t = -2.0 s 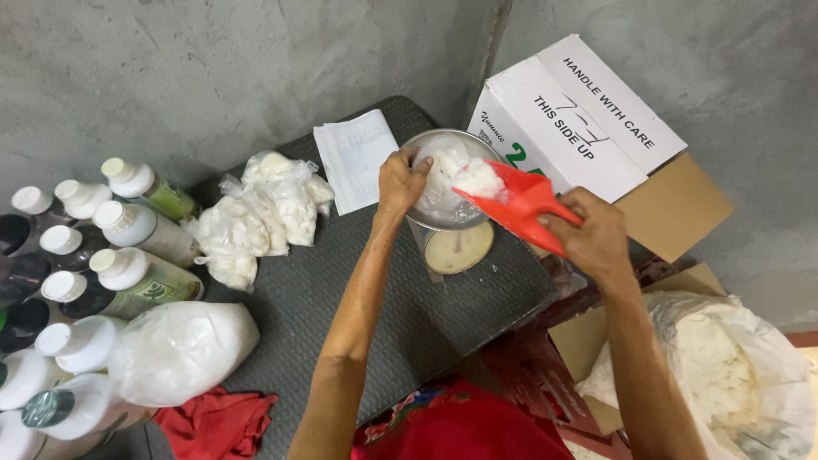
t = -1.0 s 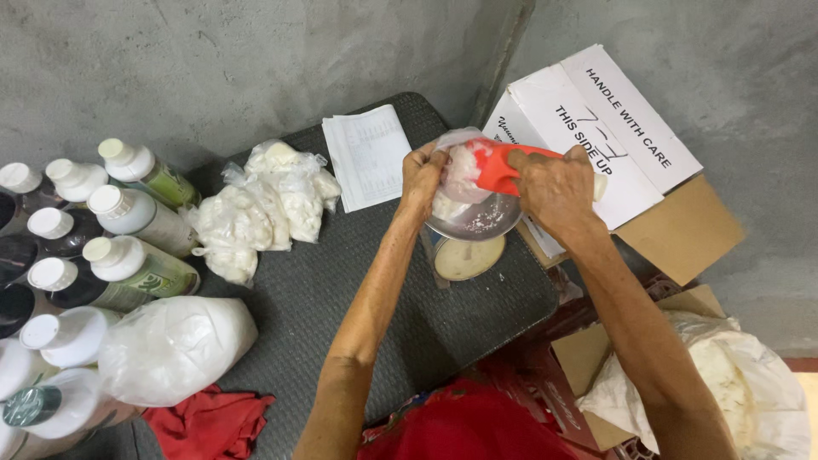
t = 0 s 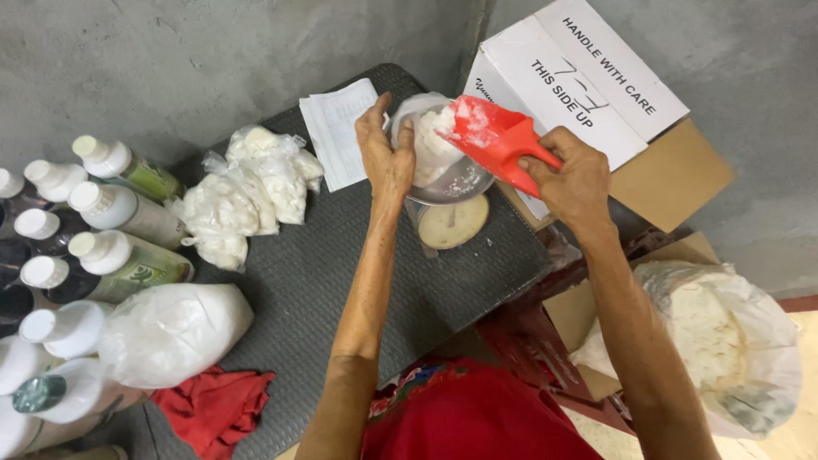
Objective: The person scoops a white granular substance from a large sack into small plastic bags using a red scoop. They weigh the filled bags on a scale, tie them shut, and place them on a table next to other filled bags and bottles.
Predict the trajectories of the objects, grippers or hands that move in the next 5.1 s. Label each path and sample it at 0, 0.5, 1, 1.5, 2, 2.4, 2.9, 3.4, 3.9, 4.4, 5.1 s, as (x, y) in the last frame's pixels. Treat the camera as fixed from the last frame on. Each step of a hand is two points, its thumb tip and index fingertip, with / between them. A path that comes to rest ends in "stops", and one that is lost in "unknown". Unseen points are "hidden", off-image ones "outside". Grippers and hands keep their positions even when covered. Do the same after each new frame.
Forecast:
red plastic scoop: (496, 141) (706, 222) (700, 244) (534, 154) (484, 121) (487, 126) (492, 122) (492, 123) (490, 116) (497, 121) (693, 203)
left hand: (406, 122)/(385, 94) (604, 239)/(601, 211) (628, 315)/(629, 292) (460, 214)/(439, 193) (420, 137)/(398, 117) (417, 140)/(401, 122) (422, 147)/(410, 136) (443, 162)/(450, 151) (432, 160)/(432, 134) (421, 153)/(419, 135) (466, 196)/(437, 168)
right hand: (525, 161)/(540, 149) (765, 257)/(779, 254) (751, 292)/(767, 261) (576, 187)/(586, 153) (506, 140)/(493, 139) (512, 145)/(503, 149) (509, 139)/(507, 146) (507, 145)/(506, 139) (517, 129)/(512, 127) (536, 136)/(523, 134) (749, 260)/(769, 261)

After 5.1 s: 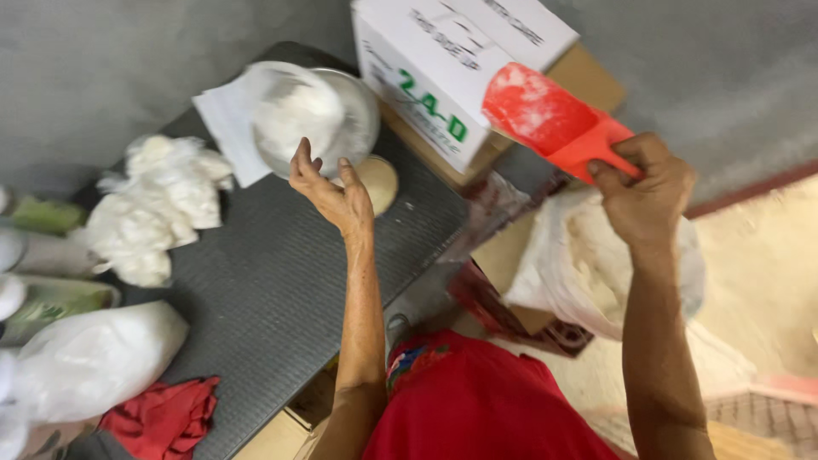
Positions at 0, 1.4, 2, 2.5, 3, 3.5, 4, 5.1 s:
red plastic scoop: (557, 124) (593, 237) (613, 246) stops
small plastic bag of white powder: (297, 115) (297, 115) (297, 115) (306, 104) (314, 81) (320, 93) (299, 71) (311, 102)
left hand: (344, 162)/(305, 140) (591, 273)/(584, 239) (383, 216)/(365, 193) (277, 130)/(252, 120) (282, 86)/(290, 84) (278, 86)/(284, 80) (237, 33)/(237, 23) (264, 133)/(237, 108)
right hand: (597, 165)/(612, 162) (596, 221)/(594, 209) (410, 138)/(406, 116) (333, 82)/(341, 56) (319, 37)/(314, 40) (333, 49)/(330, 44) outside (305, 79)/(304, 77)

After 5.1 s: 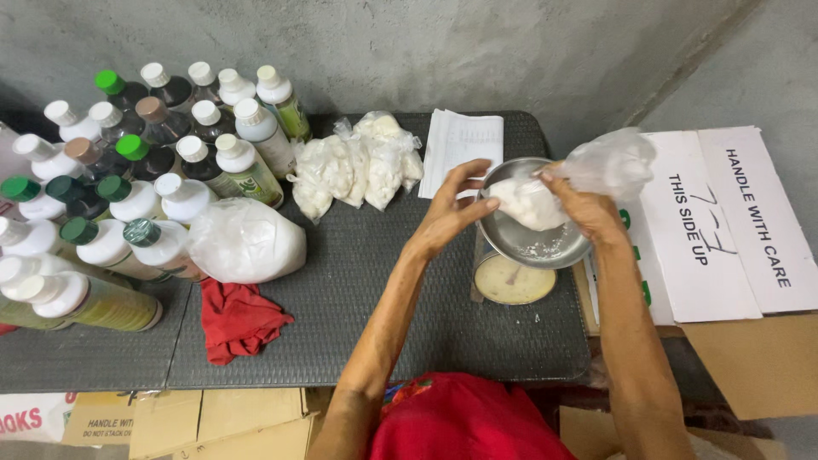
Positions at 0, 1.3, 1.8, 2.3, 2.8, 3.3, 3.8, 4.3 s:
small plastic bag of white powder: (537, 198) (431, 329) (426, 346) (421, 328) (408, 349) (411, 333) (421, 340) (391, 326)
left hand: (497, 206)/(485, 166) (419, 371)/(395, 316) (429, 326)/(420, 322) (428, 314)/(427, 307) (452, 341)/(447, 326) (416, 373)/(412, 327) (427, 354)/(426, 337) (400, 319)/(399, 311)
right hand: (547, 178)/(545, 174) (418, 330)/(421, 322) (426, 329)/(424, 320) (428, 385)/(449, 332) (403, 336)/(411, 321) (409, 339)/(413, 328) (419, 332)/(419, 316) (458, 329)/(460, 323)

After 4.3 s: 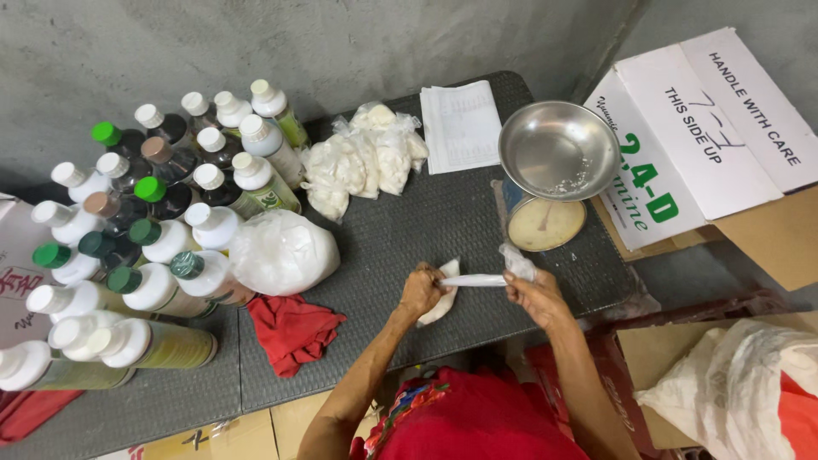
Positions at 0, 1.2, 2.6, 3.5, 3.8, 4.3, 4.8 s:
small plastic bag of white powder: (441, 294) (457, 296) (448, 292) (448, 294) (452, 291) (439, 284) (380, 140)
left hand: (447, 286)/(443, 280) (448, 281)/(451, 277) (443, 283)/(447, 280) (440, 282)/(445, 282) (448, 283)/(450, 278) (435, 274)/(432, 268) (367, 145)/(362, 143)
right hand: (506, 277)/(505, 273) (460, 254)/(459, 248) (450, 280)/(453, 276) (450, 282)/(450, 281) (454, 279)/(450, 273) (440, 271)/(436, 265) (475, 285)/(467, 280)

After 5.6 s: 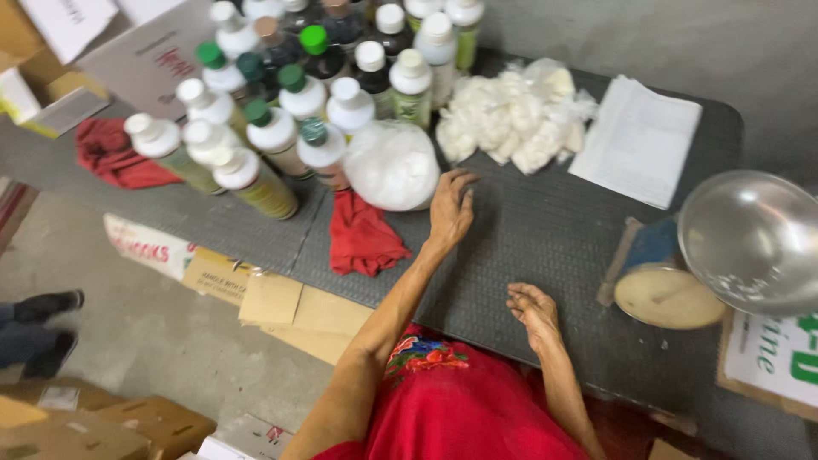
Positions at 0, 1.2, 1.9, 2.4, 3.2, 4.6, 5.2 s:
empty clear plastic bag: hidden (374, 161) (463, 250) (505, 268) (549, 407) outside outside
left hand: (468, 193)/(474, 179) (357, 174)/(364, 164) (430, 224)/(439, 224) (490, 262)/(494, 250) (529, 380)/(536, 381) (565, 418)/(580, 428) (566, 426)/(577, 423)
right hand: (516, 297)/(511, 288) (455, 262)/(446, 258) (527, 244)/(526, 242) (513, 313)/(537, 290) (588, 418)/(573, 410) outside outside

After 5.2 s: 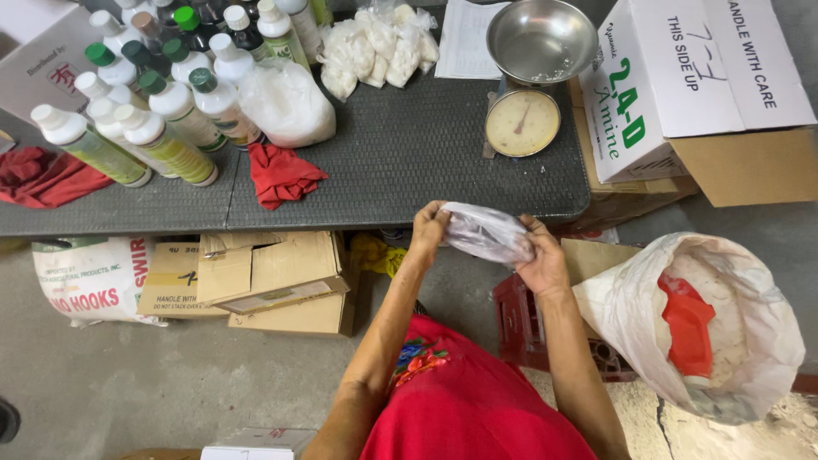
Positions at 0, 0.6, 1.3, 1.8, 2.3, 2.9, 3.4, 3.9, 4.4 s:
red plastic scoop: (686, 327) (686, 327) (686, 327) (686, 327) (686, 327) (686, 327) (676, 317) (658, 301) (676, 363)
empty clear plastic bag: (486, 234) (501, 231) (507, 224) (505, 225) (519, 201) (571, 183) (598, 239) (632, 233) hidden
left hand: (447, 210)/(455, 207) (476, 230)/(472, 210) (482, 215)/(483, 193) (481, 224)/(485, 196) (497, 196)/(499, 173) (551, 190)/(558, 163) (598, 239)/(604, 219) (649, 244)/(643, 238) (679, 254)/(665, 239)
right hand: (528, 232)/(522, 219) (546, 220)/(543, 220) (519, 241)/(537, 206) (527, 254)/(523, 219) (533, 223)/(542, 199) (595, 202)/(613, 186) (662, 347)/(696, 344) (653, 319)/(680, 322) (686, 383)/(699, 378)

